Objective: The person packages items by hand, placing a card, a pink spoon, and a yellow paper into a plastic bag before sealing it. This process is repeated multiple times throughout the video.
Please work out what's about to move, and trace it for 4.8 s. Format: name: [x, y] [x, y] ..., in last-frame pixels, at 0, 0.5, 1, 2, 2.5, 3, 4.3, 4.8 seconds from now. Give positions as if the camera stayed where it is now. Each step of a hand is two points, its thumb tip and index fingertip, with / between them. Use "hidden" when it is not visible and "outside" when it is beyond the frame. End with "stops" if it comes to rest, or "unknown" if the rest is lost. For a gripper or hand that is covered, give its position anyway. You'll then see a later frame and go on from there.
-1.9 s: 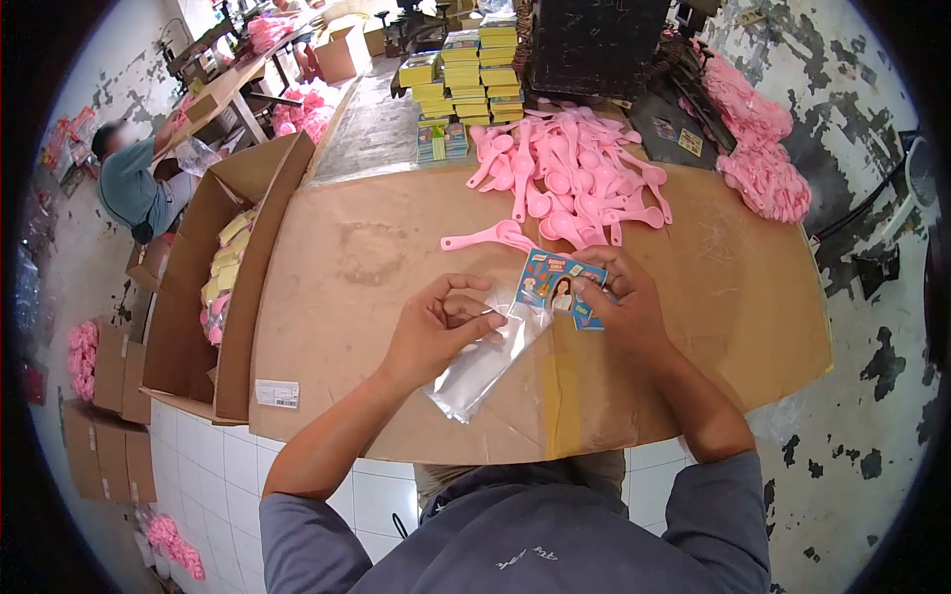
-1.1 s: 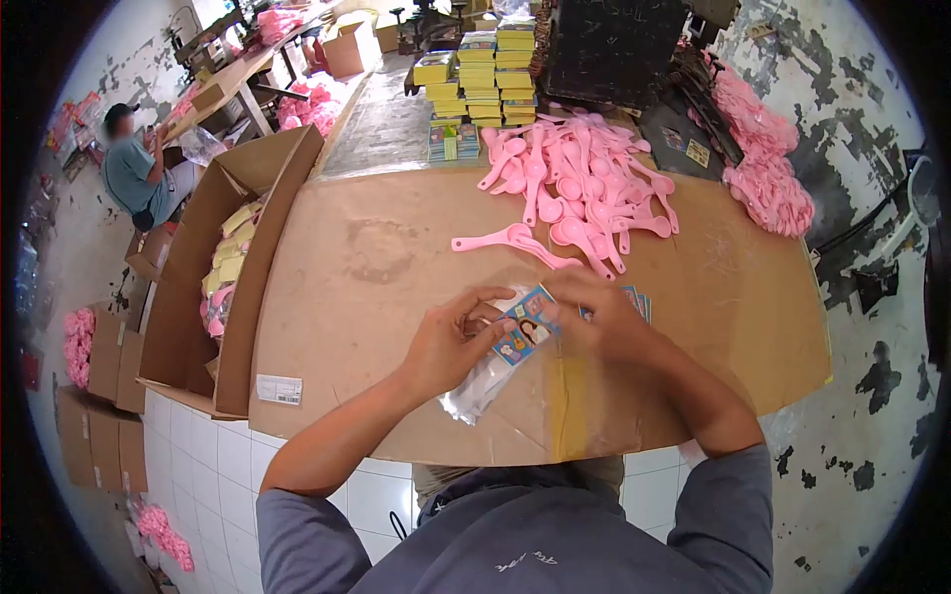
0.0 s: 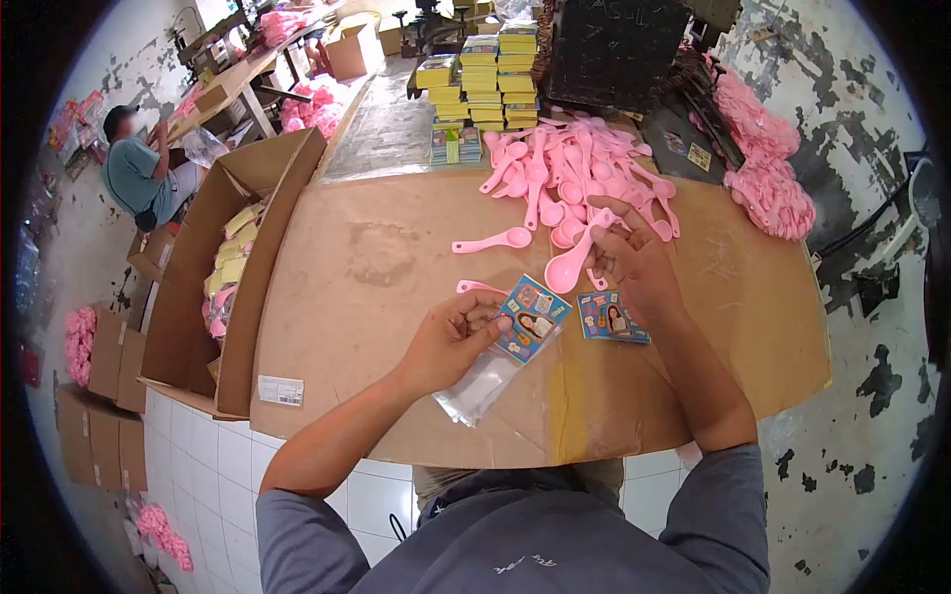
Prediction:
blue picture card with yellow back: [528, 318] [503, 354] [499, 366] [513, 378] [512, 389] [509, 370] [532, 360] [533, 360]
clear plastic bag: [504, 347] [502, 354] [499, 355] [513, 365] [512, 375] [509, 356] [532, 357] [533, 360]
pink plastic spoon: [578, 252] [551, 284] [494, 354] [508, 332] hidden hidden [533, 395] [534, 397]
left hand: [505, 322]/[516, 303] [508, 322]/[519, 304] [502, 320]/[512, 298] [510, 338]/[517, 298] [520, 355]/[524, 307] [501, 327]/[510, 300] [507, 332]/[518, 315] [505, 336]/[518, 317]
right hand: [596, 234]/[587, 205] [567, 265]/[561, 227] [546, 291]/[517, 267] [544, 292]/[538, 273] [536, 306]/[532, 288] [752, 261]/[752, 236] [555, 322]/[543, 313] [562, 327]/[549, 320]

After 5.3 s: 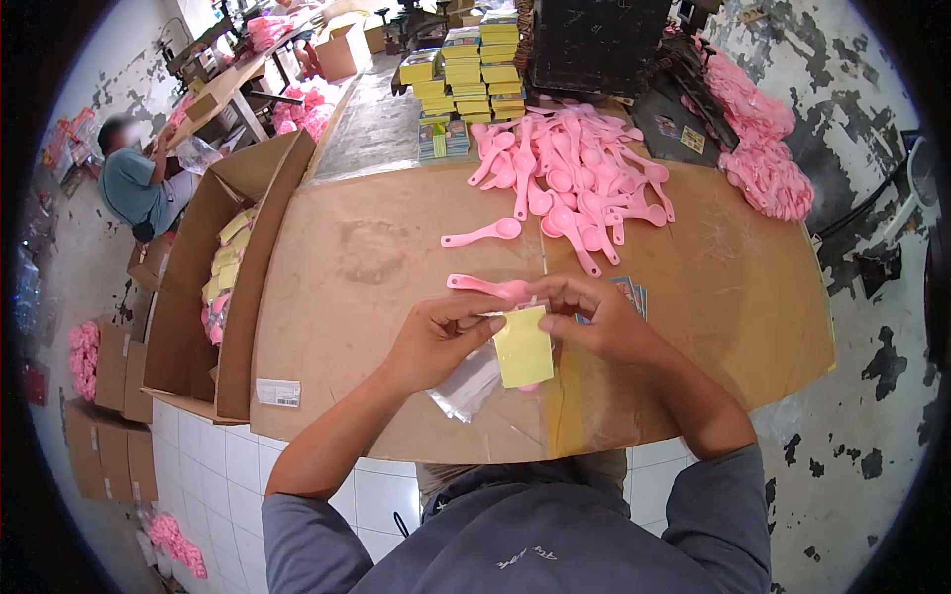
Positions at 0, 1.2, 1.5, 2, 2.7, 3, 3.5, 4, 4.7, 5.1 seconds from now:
blue picture card with yellow back: [614, 298] [605, 301] [603, 288] [543, 339] [537, 329] [491, 333] [462, 327] [482, 341] [473, 324] [480, 349]
clear plastic bag: [470, 376] [470, 376] [484, 351] [475, 328] [491, 359] [482, 350] [465, 333] [482, 346] [478, 341] [484, 352]
pink plastic spoon: [490, 287] [490, 287] [490, 287] [489, 258] [487, 255] [487, 255] [484, 268] [534, 269] [482, 335] [490, 355]
left hand: [496, 330]/[509, 307] [483, 324]/[483, 295] [481, 320]/[477, 311] [477, 297]/[471, 271] [508, 341]/[509, 298] [497, 322]/[494, 281] [474, 297]/[467, 260] [497, 320]/[495, 281] [481, 301]/[485, 274] [487, 317]/[498, 277]
right hand: [544, 326]/[528, 293] [619, 299]/[612, 277] [622, 277]/[618, 266] [559, 332]/[552, 321] [549, 314]/[539, 286] [536, 317]/[522, 298] [496, 268]/[483, 251] [532, 263]/[530, 201] [520, 289]/[497, 261] [523, 343]/[508, 328]

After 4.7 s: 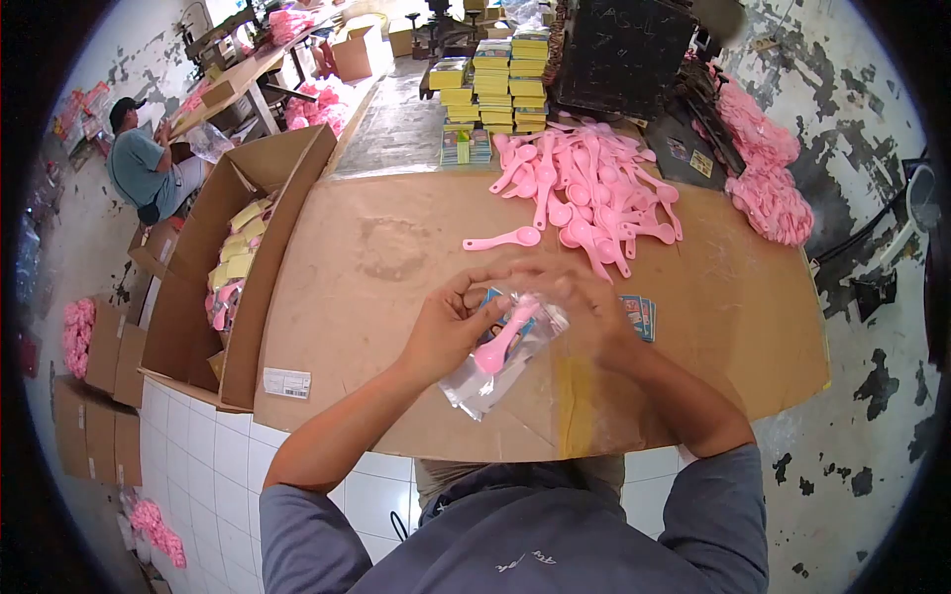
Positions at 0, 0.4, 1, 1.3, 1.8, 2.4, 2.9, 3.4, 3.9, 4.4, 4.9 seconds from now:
blue picture card with yellow back: [502, 321] [519, 340] [534, 349] [515, 362] [517, 369] [522, 350] [537, 345] [544, 343] [545, 346] [543, 345] [530, 319]
clear plastic bag: [501, 340] [513, 348] [531, 335] [515, 350] [517, 359] [524, 337] [536, 330] [544, 342] [544, 348] [542, 348] [530, 323]
pink plastic spoon: [505, 334] [520, 349] [540, 320] [500, 392] [506, 403] [519, 386] [530, 380] [540, 375] [543, 383] [540, 384] [540, 367]
left hand: [507, 301]/[510, 276] [516, 315]/[525, 278] [521, 327]/[531, 297] [508, 321]/[508, 285] [516, 332]/[520, 287] [513, 303]/[519, 291] [519, 312]/[524, 299] [509, 323]/[521, 307] [508, 324]/[523, 311] [516, 315]/[522, 301] [518, 320]/[523, 297]
right hand: [548, 291]/[526, 263] [556, 338]/[544, 322] [548, 310]/[537, 288] [530, 303]/[526, 282] [609, 259]/[613, 266] [701, 262]/[704, 232] [557, 323]/[545, 305] [571, 318]/[561, 310] [576, 320]/[564, 314] [568, 323]/[557, 301] [573, 330]/[554, 288]

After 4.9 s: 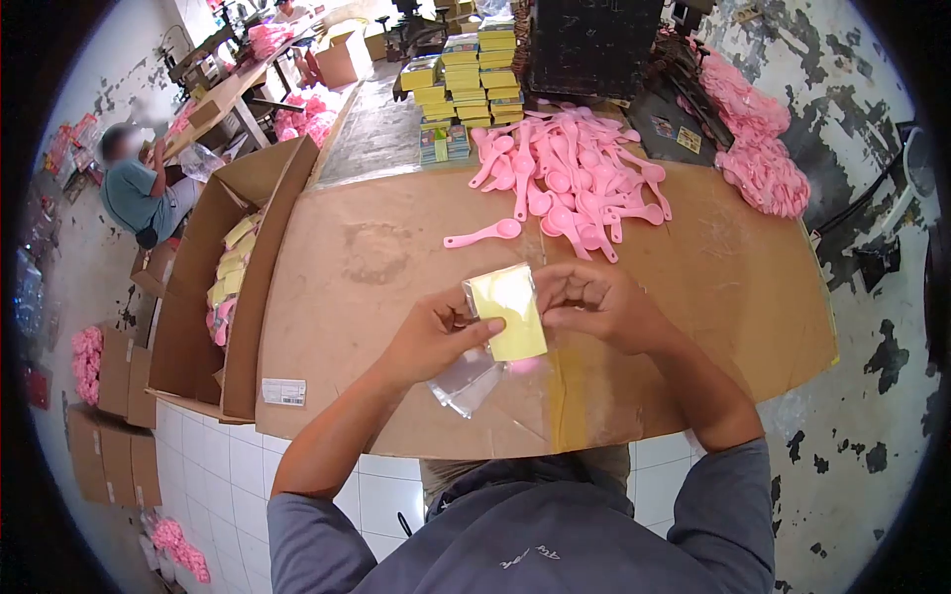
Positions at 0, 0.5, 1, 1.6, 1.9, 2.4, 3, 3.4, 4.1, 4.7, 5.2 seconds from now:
blue picture card with yellow back: [598, 304] [598, 304] [605, 292] [539, 336] [559, 291] [550, 292] [534, 327] [498, 354] [478, 342] [471, 380] [519, 337]
clear plastic bag: [470, 377] [470, 377] [485, 344] [474, 335] [494, 331] [493, 369] [501, 371] [495, 359] [477, 346] [487, 365] [516, 323]
pink plastic spoon: [574, 236] [574, 236] [574, 236] [574, 236] [574, 236] [574, 236] [574, 236] [573, 238] [553, 300] [494, 363] [516, 323]
left hand: [495, 316]/[500, 291] [466, 298]/[456, 275] [483, 317]/[476, 304] [467, 299]/[465, 287] [489, 303]/[483, 271] [511, 342]/[506, 285] [515, 347]/[509, 277] [505, 331]/[504, 282] [496, 318]/[500, 289] [498, 347]/[521, 325] [508, 357]/[516, 291]
right hand: [552, 322]/[530, 280] [618, 295]/[616, 272] [622, 279]/[624, 270] [559, 335]/[547, 319] [575, 295]/[570, 277] [573, 288]/[567, 265] [554, 316]/[544, 295] [584, 256]/[588, 247] [562, 299]/[548, 290] [534, 321]/[503, 289] [531, 303]/[520, 286]

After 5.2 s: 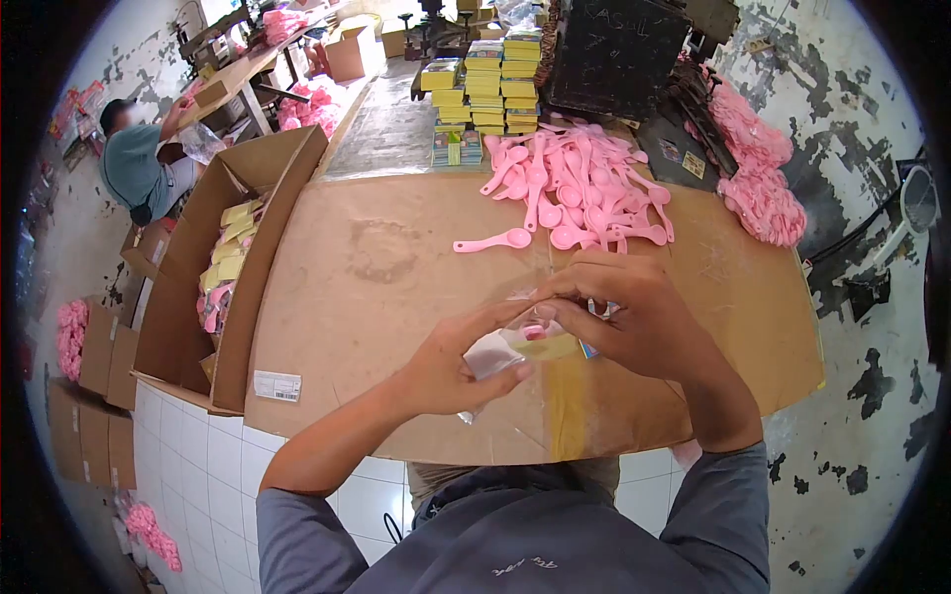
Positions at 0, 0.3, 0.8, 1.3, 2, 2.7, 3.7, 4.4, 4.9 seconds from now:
blue picture card with yellow back: [547, 345] [522, 372] [517, 383] [518, 363] [525, 344] [533, 348] [458, 261] hidden hidden
clear plastic bag: [541, 331] [522, 359] [517, 373] [518, 348] [525, 332] [533, 348] [462, 268] hidden hidden
pink plastic spoon: [533, 331] [512, 413] [500, 422] [515, 392] [520, 375] [531, 384] [481, 313] hidden hidden
blue picture card with yellow back: [597, 331] [597, 331] [597, 331] [597, 331] [597, 331] [597, 331] [597, 331] [610, 313] [547, 349]
clear plastic bag: hidden hidden hidden [477, 384] [477, 384] [477, 384] [477, 384] [496, 351] [484, 341]
left hand: [523, 364]/[536, 301] [513, 333]/[519, 286] [512, 347]/[516, 302] [506, 326]/[515, 288] [506, 312]/[512, 290] [503, 322]/[516, 306] [444, 276]/[439, 258] [496, 317]/[492, 303] [487, 300]/[486, 289]
right hand: [555, 313]/[546, 296] [545, 292]/[541, 269] [526, 307]/[526, 284] [757, 261]/[754, 236] [543, 321]/[529, 299] [564, 312]/[551, 307] [583, 295]/[570, 270] [615, 308]/[610, 295] [560, 341]/[549, 327]

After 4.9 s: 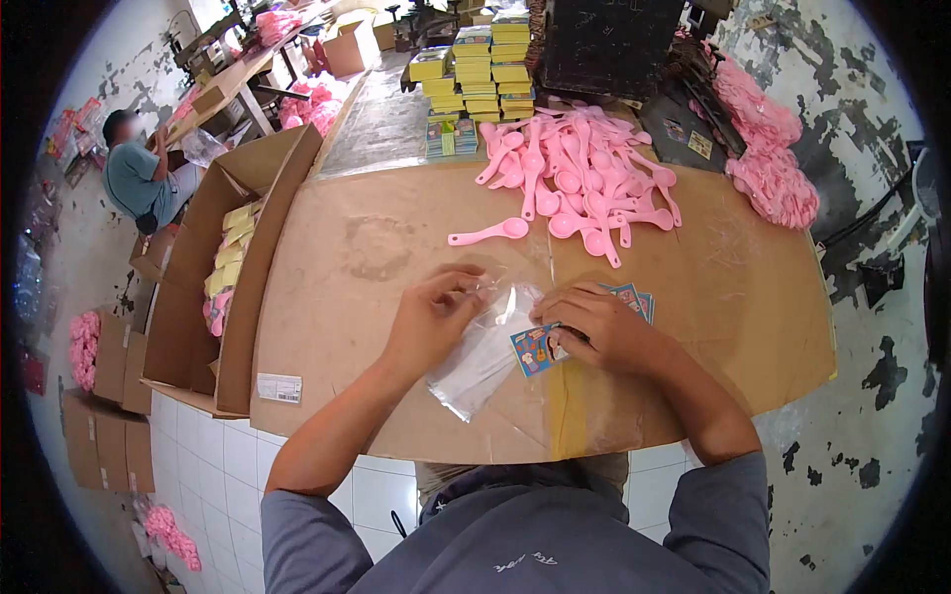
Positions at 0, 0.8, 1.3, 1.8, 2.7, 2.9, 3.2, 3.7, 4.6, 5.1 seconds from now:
blue picture card with yellow back: [542, 346] [534, 334] [488, 334] [488, 331] [492, 377] [498, 367] [510, 347] [502, 375] [487, 372] [489, 387]
clear plastic bag: [475, 340] [487, 363] [480, 344] [479, 343] [497, 367] [505, 358] [505, 336] [500, 358] [485, 360] [488, 376]
pink plastic spoon: [605, 242] [605, 242] [601, 251] [577, 264] [504, 360] [531, 354] [510, 319] [511, 330] hidden hidden
left hand: [481, 295]/[480, 284] [508, 340]/[515, 295] [497, 313]/[498, 282] [495, 307]/[502, 281] [501, 346]/[523, 327] [502, 332]/[511, 287] [496, 346]/[515, 303] [489, 315]/[505, 281] [489, 323]/[489, 282] [498, 341]/[500, 290]
right hand: [559, 336]/[546, 322] [549, 317]/[533, 293] [572, 259]/[573, 246] [585, 274]/[579, 255] [536, 332]/[509, 309] [536, 331]/[521, 324] [544, 299]/[535, 284] [524, 296]/[515, 277] [507, 298]/[501, 272] [515, 301]/[514, 277]

